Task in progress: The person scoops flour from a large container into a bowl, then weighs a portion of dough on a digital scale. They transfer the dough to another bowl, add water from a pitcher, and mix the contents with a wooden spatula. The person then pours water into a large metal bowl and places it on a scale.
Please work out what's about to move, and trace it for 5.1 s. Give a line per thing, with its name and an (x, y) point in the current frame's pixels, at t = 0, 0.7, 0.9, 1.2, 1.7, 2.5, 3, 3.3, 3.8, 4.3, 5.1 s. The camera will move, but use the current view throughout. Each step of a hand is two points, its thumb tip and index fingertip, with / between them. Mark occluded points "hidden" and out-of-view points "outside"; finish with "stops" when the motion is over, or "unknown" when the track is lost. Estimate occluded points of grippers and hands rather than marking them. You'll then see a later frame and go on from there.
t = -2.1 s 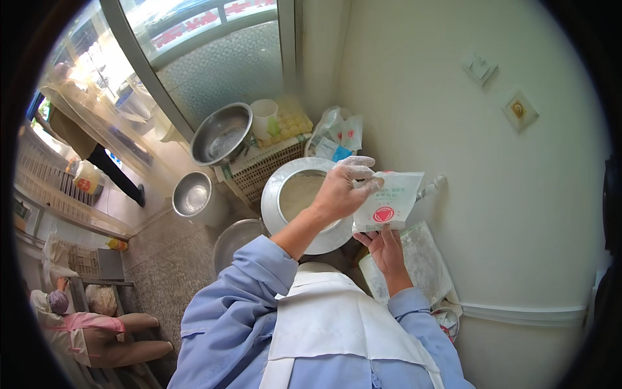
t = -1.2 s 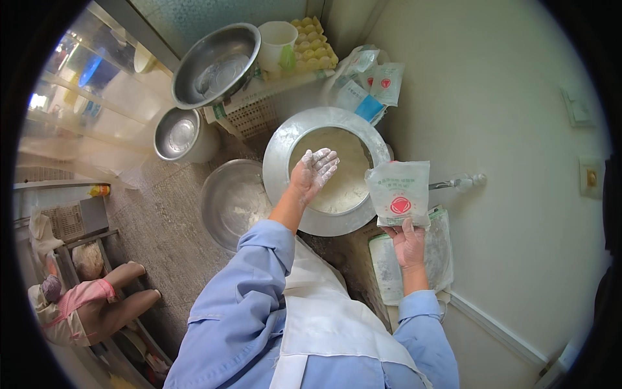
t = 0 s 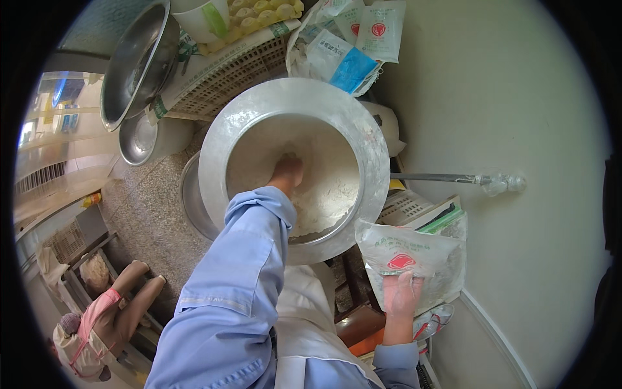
white powder bag with red logo: (404, 253) (401, 224) (399, 219) (375, 199) (360, 192) (360, 196) (364, 197) (366, 193) (369, 199) (364, 204) (376, 199)
left hand: (297, 171)/(295, 167) (289, 146)/(302, 141) (283, 143)/(311, 137) (285, 145)/(316, 140) (288, 143)/(317, 137) (289, 143)/(321, 138) (291, 144)/(324, 138) stops
right hand: (406, 271)/(416, 246) (414, 260)/(418, 232) (415, 258)/(420, 232) (404, 237)/(413, 215) (396, 228)/(406, 209) (401, 229)/(412, 211) (406, 228)/(415, 211) (409, 227)/(414, 209) (412, 228)/(416, 214) (408, 232)/(413, 218) (417, 229)/(421, 213)

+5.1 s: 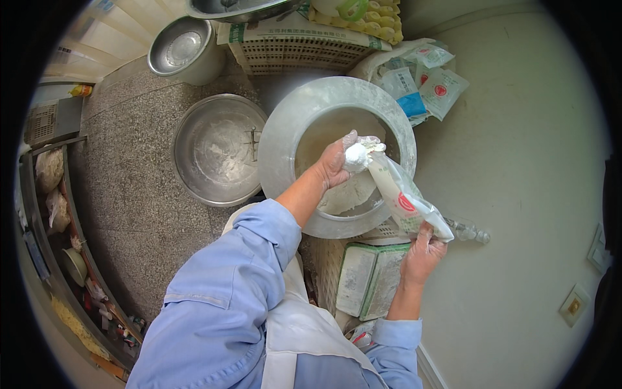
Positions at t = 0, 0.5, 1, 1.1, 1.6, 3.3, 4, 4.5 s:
white powder bag with red logo: (404, 194) (403, 191) (395, 191) (385, 198) (421, 244) (391, 327) stops
left hand: (357, 131)/(379, 140) (356, 130)/(378, 140) (345, 134)/(363, 139) (318, 138)/(330, 140) (317, 105)/(306, 109) (321, 145)/(311, 126) (290, 138)/(289, 125) (292, 176)/(292, 173)
right hand: (426, 221)/(430, 214) (428, 218)/(428, 210) (412, 218)/(411, 210) (407, 220)/(403, 214) (428, 276)/(426, 260) (342, 334)/(349, 333) (366, 344)/(367, 345) (369, 359)/(369, 360)

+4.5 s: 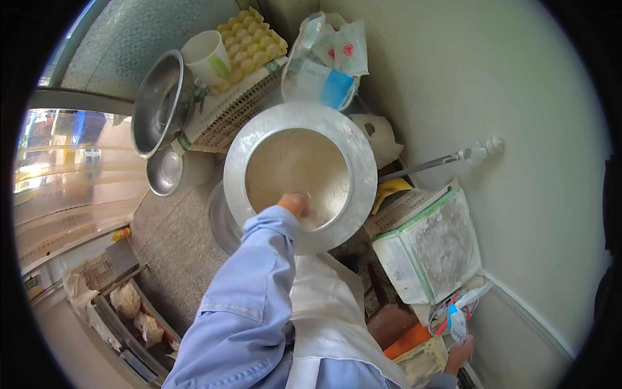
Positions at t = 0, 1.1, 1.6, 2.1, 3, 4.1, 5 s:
blue and white packet: (457, 323) (463, 319) (458, 305) (449, 305) (462, 332) (468, 372) outside
large empty steel bowl: (160, 103) (160, 103) (160, 103) (159, 104) (119, 94) (455, 257) (455, 254)
left hand: (302, 211)/(302, 208) (318, 189)/(318, 186) (194, 124)/(211, 123) (175, 125)/(179, 125) (110, 214)/(112, 197) (405, 277)/(398, 281) outside
right hand: (463, 340)/(463, 341) (479, 338)/(486, 331) (478, 320)/(480, 313) (470, 320)/(472, 317) (472, 335)/(472, 333) (462, 371)/(465, 368) outside

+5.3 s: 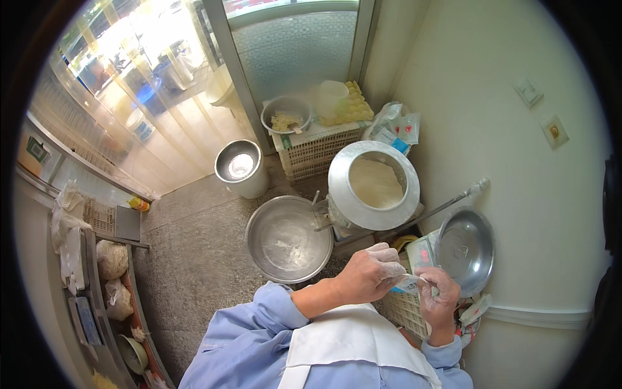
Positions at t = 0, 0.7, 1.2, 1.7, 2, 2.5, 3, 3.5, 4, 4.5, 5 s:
blue and white packet: (407, 284) (259, 212) (238, 232) (226, 246) (183, 276) (131, 325) (114, 342) (115, 365) (117, 376) (110, 369) (108, 369)
small steel bowl of dough scraps: (287, 115) (287, 115) (287, 115) (289, 120) (248, 144) (159, 214) (107, 247) (80, 286) (71, 312) (80, 320) (76, 321)
wooden spatula: (295, 127) (295, 127) (295, 127) (300, 134) (260, 160) (163, 234) (104, 251) (76, 285) (68, 308) (74, 313) (69, 315)
left hand: (397, 279)/(402, 275) (248, 223)/(247, 220) (229, 244)/(228, 245) (221, 263)/(219, 261) (182, 288)/(180, 288) (134, 335)/(132, 333) (116, 353)/(118, 353) (118, 373)/(120, 374) (120, 382)/(122, 383) (111, 375)/(112, 375) (109, 375)/(110, 375)
right hand: (421, 282)/(424, 277) (323, 195)/(320, 194) (312, 135)/(310, 138) (311, 132)/(309, 135) (280, 152)/(279, 155) (189, 214)/(191, 214) (121, 235)/(121, 235) (81, 272)/(83, 273) (72, 302)/(73, 300) (75, 308)/(77, 309) (74, 308)/(70, 308)

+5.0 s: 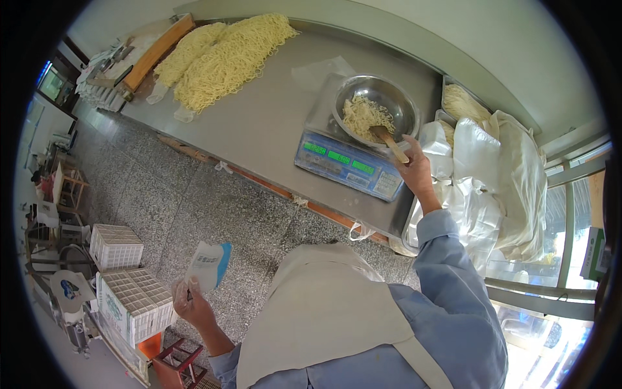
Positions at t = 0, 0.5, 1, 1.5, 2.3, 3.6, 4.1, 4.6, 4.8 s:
blue and white packet: (208, 265) (207, 273) (207, 268) (209, 271) (213, 270) (216, 246) (196, 256) (197, 260) (197, 261)
wooden spatula: (390, 143) (403, 135) (355, 215) (353, 220) (360, 216) (301, 233) (300, 216) (331, 192) (388, 139)
left hand: (191, 279)/(193, 279) (190, 286)/(191, 285) (190, 280)/(189, 280) (190, 283)/(190, 282) (194, 283)/(195, 284) (188, 257)/(188, 256) (174, 269)/(175, 268) (175, 274)/(177, 273) (176, 275)/(179, 275)
right hand: (396, 157)/(403, 140) (422, 133)/(412, 133) (369, 189)/(362, 199) (359, 193)/(361, 198) (362, 190)/(364, 193) (277, 212)/(276, 223) (308, 186)/(295, 204) (361, 165)/(344, 176) (429, 140)/(411, 140)

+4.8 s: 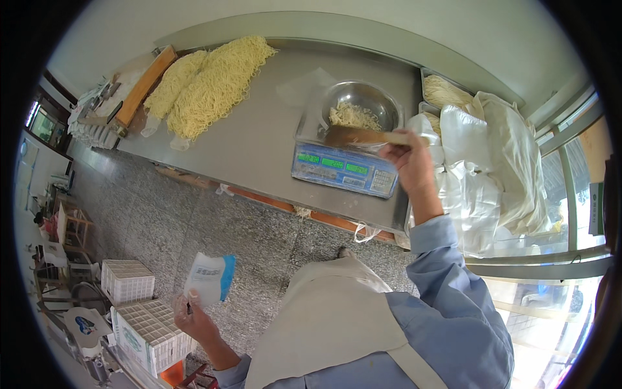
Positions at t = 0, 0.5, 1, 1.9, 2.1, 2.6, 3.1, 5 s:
blue and white packet: (210, 278) (217, 269) (241, 273) outside outside outside outside outside
small steel bowl of dough scraps: (363, 113) (360, 115) (360, 124) (223, 208) (191, 278) outside outside outside
wooden spatula: (374, 137) (411, 126) (390, 126) (256, 211) (213, 276) (209, 388) outside outside
left hand: (191, 294)/(194, 293) (198, 283)/(200, 283) (232, 290)/(231, 291) outside outside outside outside outside
right hand: (412, 131)/(395, 134) (443, 124)/(434, 125) (408, 117)/(407, 122) (238, 203)/(241, 197) (201, 271)/(204, 264) outside/(201, 385) outside outside

